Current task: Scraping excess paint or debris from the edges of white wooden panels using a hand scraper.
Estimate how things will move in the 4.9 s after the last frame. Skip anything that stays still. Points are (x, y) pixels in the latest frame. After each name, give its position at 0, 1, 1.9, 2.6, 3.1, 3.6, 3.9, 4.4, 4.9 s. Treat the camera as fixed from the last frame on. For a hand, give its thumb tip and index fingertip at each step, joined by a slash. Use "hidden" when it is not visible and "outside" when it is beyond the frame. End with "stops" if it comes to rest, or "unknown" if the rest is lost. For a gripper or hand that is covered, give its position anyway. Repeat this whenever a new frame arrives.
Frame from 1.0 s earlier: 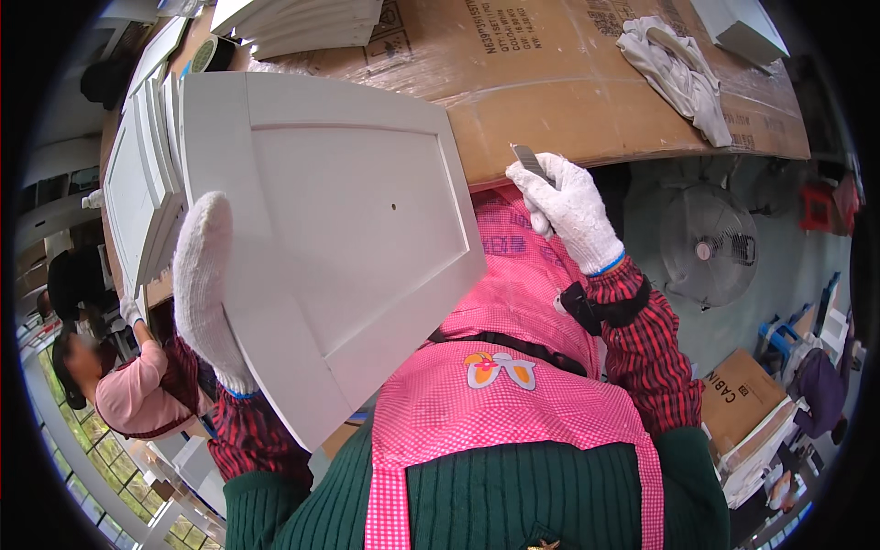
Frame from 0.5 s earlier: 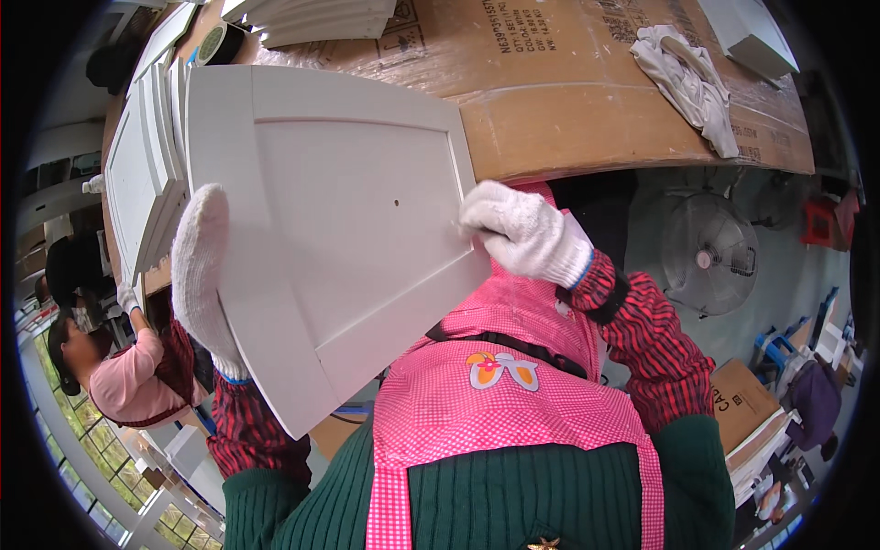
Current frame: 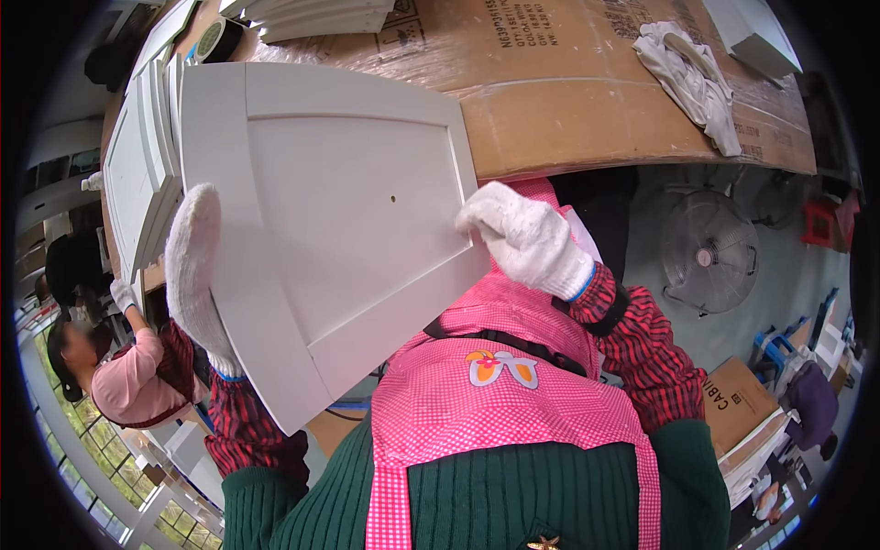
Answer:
white wooden cabinet door panel: hidden (425, 193) (450, 200) (394, 160) (446, 148) (463, 148) stops
small metal scraper blade: (469, 231) (675, 180) (658, 204) (690, 204) (592, 166) (525, 84) (526, 77) (525, 111) (512, 194)
right hand: (487, 226)/(461, 219) (652, 174)/(639, 152) (644, 204)/(633, 191) (676, 192)/(674, 182) (594, 169)/(586, 168) (530, 92)/(535, 116) (532, 83)/(542, 103) (533, 120)/(535, 136) (517, 209)/(520, 208)

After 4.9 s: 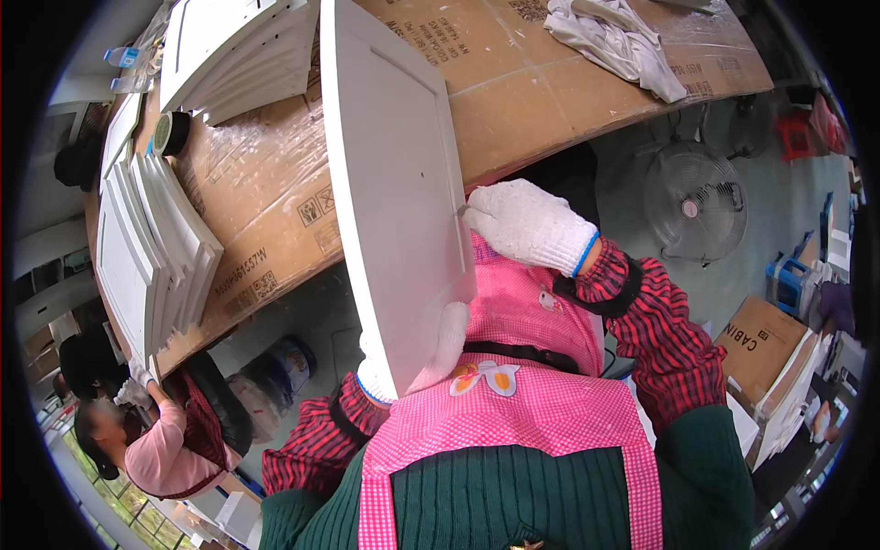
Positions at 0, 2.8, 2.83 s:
white wooden cabinet door panel: (406, 186) (367, 170) (367, 170)
small metal scraper blade: (465, 209) (432, 228) (430, 250)
left hand: (449, 307)/(447, 284) (389, 280)/(391, 277) (387, 282)/(389, 275)
right hand: (472, 223)/(478, 220) (456, 216)/(436, 212) (456, 230)/(435, 226)

